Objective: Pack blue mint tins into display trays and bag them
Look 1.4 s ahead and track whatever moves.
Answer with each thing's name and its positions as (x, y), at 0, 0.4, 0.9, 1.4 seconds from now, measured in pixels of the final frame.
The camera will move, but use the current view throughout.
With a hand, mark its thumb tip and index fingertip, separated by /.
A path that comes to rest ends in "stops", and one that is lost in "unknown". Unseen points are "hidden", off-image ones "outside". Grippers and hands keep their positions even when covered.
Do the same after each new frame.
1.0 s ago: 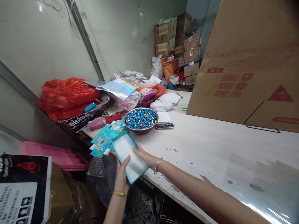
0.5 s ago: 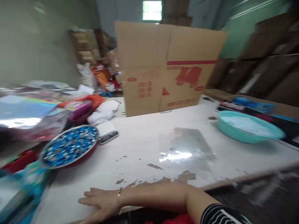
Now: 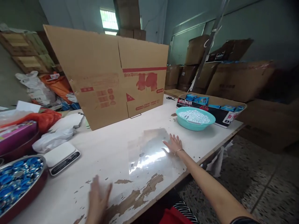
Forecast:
clear plastic bags: (149, 152) (159, 149) (166, 145) (171, 140)
right hand: (162, 143)/(169, 136) (161, 151)/(163, 144) (166, 150)/(170, 141) (169, 150)/(171, 141)

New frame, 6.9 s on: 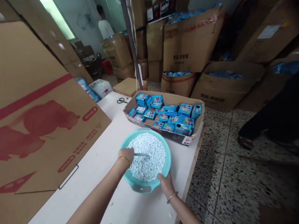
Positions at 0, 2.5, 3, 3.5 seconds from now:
teal basin of white mints: (145, 159) hidden hidden outside
narrow metal scoop: (140, 155) hidden hidden outside
shallow cardboard box of blue tins: (164, 116) (164, 116) (166, 118) (169, 186)

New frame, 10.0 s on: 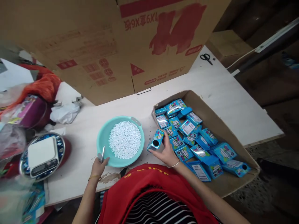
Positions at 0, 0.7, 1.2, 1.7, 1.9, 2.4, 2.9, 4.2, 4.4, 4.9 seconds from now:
narrow metal scoop: (103, 154) (114, 149) (125, 143) (121, 144) (122, 144) (120, 143) (115, 143) (121, 143) (120, 141) (123, 139)
blue mint tin: (156, 141) (141, 144) (141, 141) (136, 138) (131, 140) (129, 141) (138, 135) (128, 141) (129, 140) (141, 133)
left hand: (109, 157)/(102, 160) (112, 154)/(114, 152) (125, 146)/(127, 141) (116, 149)/(118, 144) (114, 150)/(117, 146) (109, 148)/(112, 148) (109, 147)/(111, 147) (111, 147)/(115, 150) (107, 146)/(111, 146) (122, 142)/(126, 140)
right hand: (151, 150)/(159, 130) (140, 140)/(142, 137) (141, 140)/(143, 137) (140, 141)/(136, 135) (137, 143)/(130, 137) (136, 143)/(128, 138) (142, 139)/(139, 132) (135, 144)/(126, 138) (137, 143)/(129, 136) (145, 138)/(142, 131)

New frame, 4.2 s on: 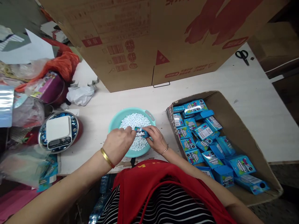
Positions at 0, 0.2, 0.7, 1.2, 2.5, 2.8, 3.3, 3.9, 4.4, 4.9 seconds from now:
narrow metal scoop: (138, 133) (136, 130) (133, 129) (134, 131) (135, 135) (131, 134) (135, 133) (130, 102) (112, 92) (120, 129)
blue mint tin: (142, 132) (143, 131) (157, 127) (151, 128) (157, 128) (149, 130) (138, 133) (121, 103) (112, 95) (110, 95)
blue mint tin: (194, 107) (194, 107) (194, 107) (194, 107) (194, 107) (194, 107) (194, 107) (193, 104) (192, 110) (180, 133)
left hand: (128, 135)/(131, 138) (123, 133)/(126, 134) (132, 131)/(135, 130) (127, 135)/(129, 133) (134, 138)/(137, 135) (126, 137)/(128, 135) (122, 136)/(126, 140) (124, 106)/(126, 101) (108, 95)/(108, 93) (114, 131)/(116, 132)
right hand: (149, 137)/(141, 128) (150, 136)/(144, 127) (160, 132)/(158, 125) (155, 133)/(151, 125) (159, 132)/(158, 126) (155, 135)/(150, 127) (145, 138)/(139, 130) (187, 103)/(190, 100) (190, 106)/(194, 108) (185, 123)/(183, 117)

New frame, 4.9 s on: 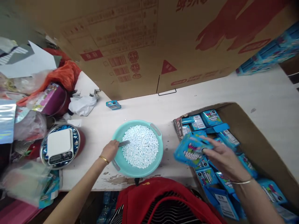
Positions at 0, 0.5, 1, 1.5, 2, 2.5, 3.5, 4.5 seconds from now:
narrow metal scoop: (123, 143) (141, 144) (138, 153) (143, 157) (135, 146) (137, 153) (130, 144) (143, 157)
blue mint tin: (192, 151) (175, 165) (154, 146) (148, 149) (158, 146) (161, 145) (159, 145) (147, 150)
left hand: (117, 146)/(120, 146) (142, 146)/(144, 143) (132, 158)/(134, 153) (134, 163)/(135, 164) (132, 150)/(135, 150) (133, 156)/(136, 152) (126, 146)/(128, 146) (131, 161)/(134, 161)
right hand: (201, 149)/(197, 138) (175, 170)/(174, 158) (160, 153)/(156, 146) (155, 157)/(148, 149) (164, 154)/(158, 146) (167, 153)/(162, 145) (165, 154)/(160, 145) (155, 157)/(148, 149)

